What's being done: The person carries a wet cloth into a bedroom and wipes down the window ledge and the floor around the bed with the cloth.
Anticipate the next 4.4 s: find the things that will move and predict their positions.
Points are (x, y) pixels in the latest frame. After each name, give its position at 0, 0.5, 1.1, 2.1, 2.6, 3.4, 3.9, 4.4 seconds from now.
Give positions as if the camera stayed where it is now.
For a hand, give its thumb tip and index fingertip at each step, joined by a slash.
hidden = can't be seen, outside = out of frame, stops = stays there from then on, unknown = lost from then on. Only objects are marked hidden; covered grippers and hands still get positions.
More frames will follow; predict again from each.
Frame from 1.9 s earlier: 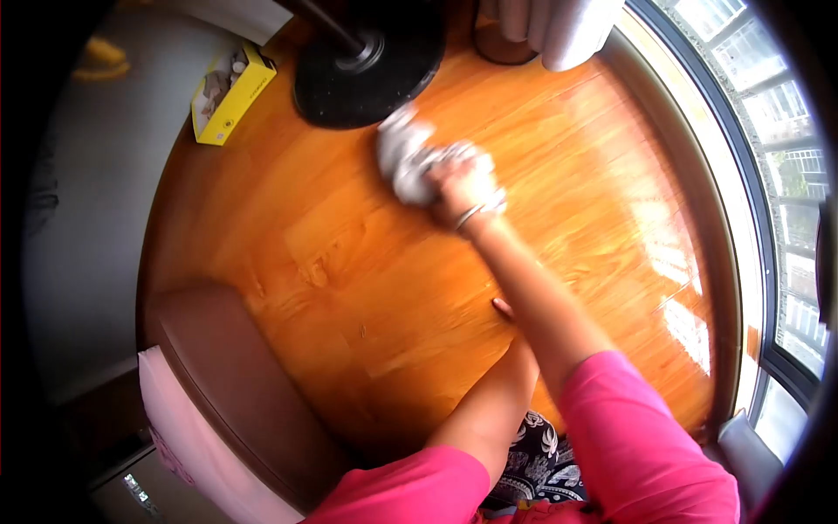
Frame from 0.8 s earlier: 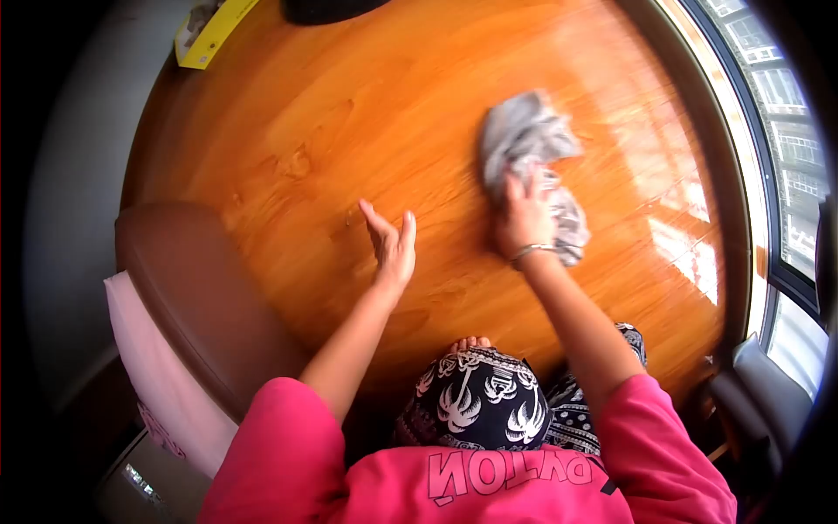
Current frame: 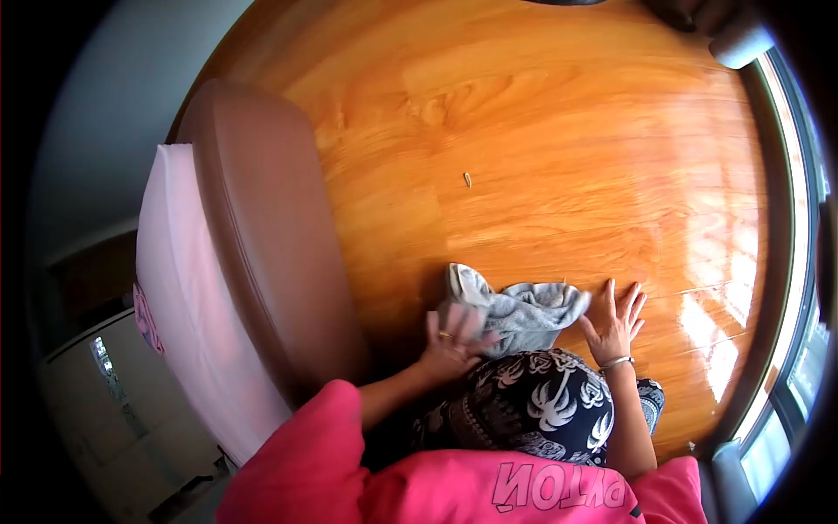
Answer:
grey cloth: (516, 312) (453, 69) (639, 192) (437, 300) (344, 113) (518, 135) (521, 78) (726, 483)
left hand: (475, 347)/(485, 320) (449, 106)/(448, 84) (645, 228)/(659, 208) (440, 344)/(432, 317) (363, 127)/(342, 114) (508, 189)/(511, 158) (546, 35)/(532, 21) (704, 514)/(741, 479)
right hand: (590, 323)/(615, 282) (593, 336)/(614, 283) (594, 339)/(615, 283) (593, 341)/(613, 284) (594, 342)/(617, 284) (607, 330)/(616, 289) unknown

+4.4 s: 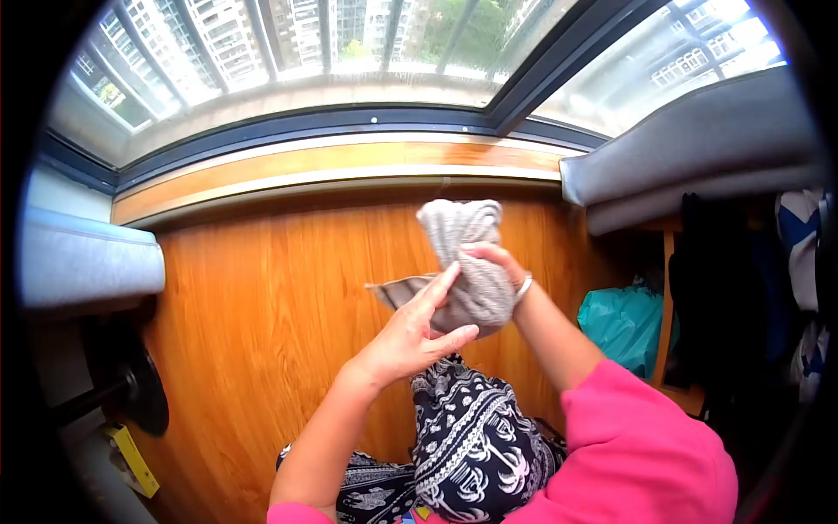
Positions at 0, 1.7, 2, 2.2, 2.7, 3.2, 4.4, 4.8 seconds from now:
grey cloth: (461, 266) (136, 184) (135, 193) (138, 189) (413, 126) (442, 144) (318, 265) (201, 311)
left hand: (461, 336)/(433, 266) (233, 270)/(190, 269) (228, 265)/(192, 274) (244, 255)/(193, 275) (250, 254)/(197, 273) (215, 274)/(173, 274) (320, 416)/(285, 397) outside
right hand: (468, 241)/(440, 251) (131, 227)/(120, 217) (129, 229)/(116, 218) (136, 218)/(129, 197) (421, 151)/(427, 126) (467, 174)/(476, 147) (319, 283)/(328, 217) (220, 314)/(176, 292)

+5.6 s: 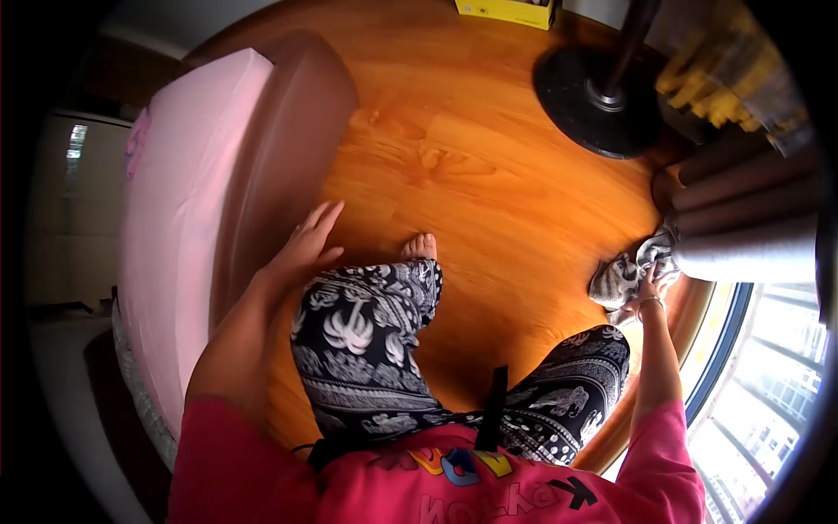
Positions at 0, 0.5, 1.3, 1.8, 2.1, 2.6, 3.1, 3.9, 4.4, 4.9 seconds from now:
grey cloth: (631, 275) (525, 192) (392, 117) (324, 79) (434, 41) (661, 115) (540, 101) (558, 135) (588, 40) (604, 129)
left hand: (335, 249)/(339, 204) (381, 173)/(331, 154) (367, 168)/(326, 153) (368, 167)/(319, 150) (358, 174)/(315, 151) (340, 180)/(296, 165) (332, 178)/(301, 161) (343, 181)/(302, 166) (326, 183)/(286, 164) (316, 156)/(322, 169)
right hand: (622, 313)/(657, 260) (510, 209)/(534, 155) (380, 140)/(397, 84) (317, 63)/(320, 50) (420, 10)/(437, 3) (688, 66)/(707, 82) (504, 118)/(527, 84) (562, 157)/(565, 126) (581, 48)/(568, 28) (531, 151)/(540, 136)

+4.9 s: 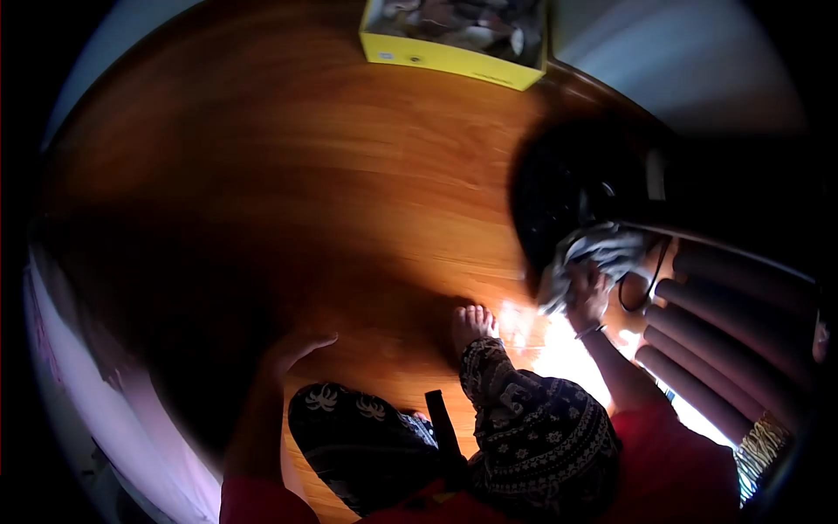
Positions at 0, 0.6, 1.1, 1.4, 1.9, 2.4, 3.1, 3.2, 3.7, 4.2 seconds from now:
grey cloth: (592, 262) (320, 76) (358, 116) (342, 124) (342, 124) (342, 124) (342, 124) (342, 124) (273, 96) (360, 54)
yellow shoebox of socks: (456, 38) (456, 38) (456, 38) (476, 2) (533, 110) (624, 338) (668, 284) stops
left hand: (333, 331)/(332, 327) (334, 218)/(320, 183) (267, 176)/(270, 120) (281, 173)/(286, 109) (276, 177)/(280, 109) (279, 174)/(285, 117) (288, 182)/(292, 136) (284, 186)/(286, 153) (272, 179)/(263, 153) (294, 183)/(290, 142)
right hand: (533, 289)/(539, 269) (360, 98)/(329, 74) (338, 191)/(328, 145) (493, 55)/(491, 44) (594, 221)/(588, 211) (587, 402)/(595, 393) (592, 267)/(620, 237) (479, 237)/(516, 174) (250, 121)/(246, 85) (497, 49)/(495, 40)

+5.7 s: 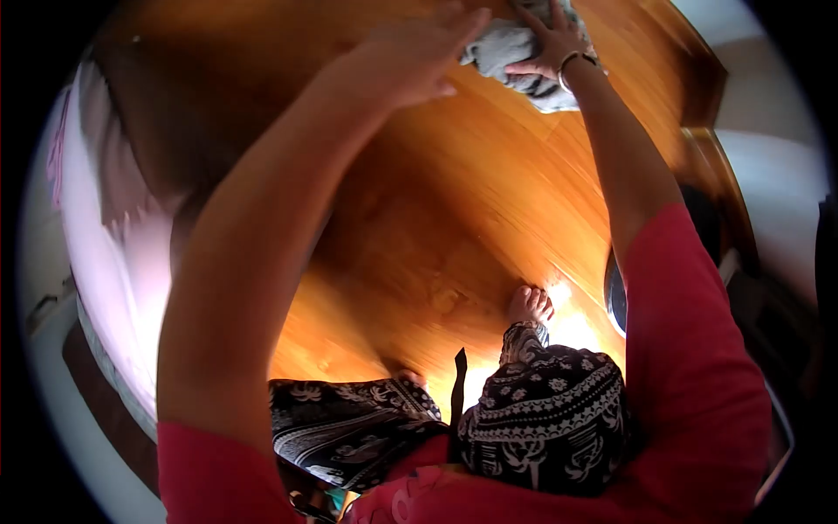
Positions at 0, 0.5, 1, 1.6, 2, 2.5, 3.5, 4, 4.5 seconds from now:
grey cloth: (526, 55) (456, 261) (380, 73) (367, 276) (342, 107) (375, 90) hidden (83, 144) (116, 105)
left hand: (455, 89)/(485, 16) (490, 351)/(457, 291) (382, 112)/(355, 85) (337, 231)/(347, 222) (383, 135)/(387, 135) (386, 127)/(395, 123) unknown
right hand: (526, 56)/(539, 17) (489, 321)/(476, 273) (402, 111)/(406, 67) (403, 253)/(383, 250) (396, 124)/(357, 101) (421, 127)/(391, 106) (98, 288)/(72, 256) (91, 133)/(83, 130) (102, 107)/(111, 85)

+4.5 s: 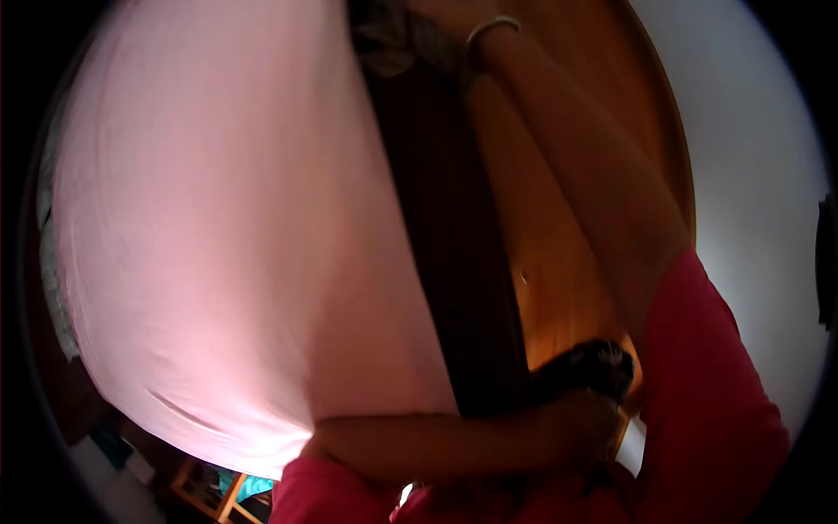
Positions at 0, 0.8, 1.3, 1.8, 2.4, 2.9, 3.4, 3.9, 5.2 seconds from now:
grey cloth: (403, 37) (527, 328) (558, 161) (537, 143) (540, 336) (695, 299) (652, 316) (656, 369) (642, 315)
left hand: (605, 457)/(601, 448) (602, 427)/(601, 420) (632, 430)/(641, 415) (630, 418)/(634, 403) (610, 417)/(615, 404) (592, 356)/(610, 342) (596, 360)/(614, 341) (575, 333)/(590, 281) (630, 273)/(622, 210)
right hand: (394, 11)/outside (540, 343)/(527, 341) (560, 228)/(549, 207) (537, 147)/(531, 131) (549, 352)/(544, 342) (684, 319)/(700, 318) (626, 317)/(647, 311) (646, 376)/(656, 380) (620, 307)/(649, 307)

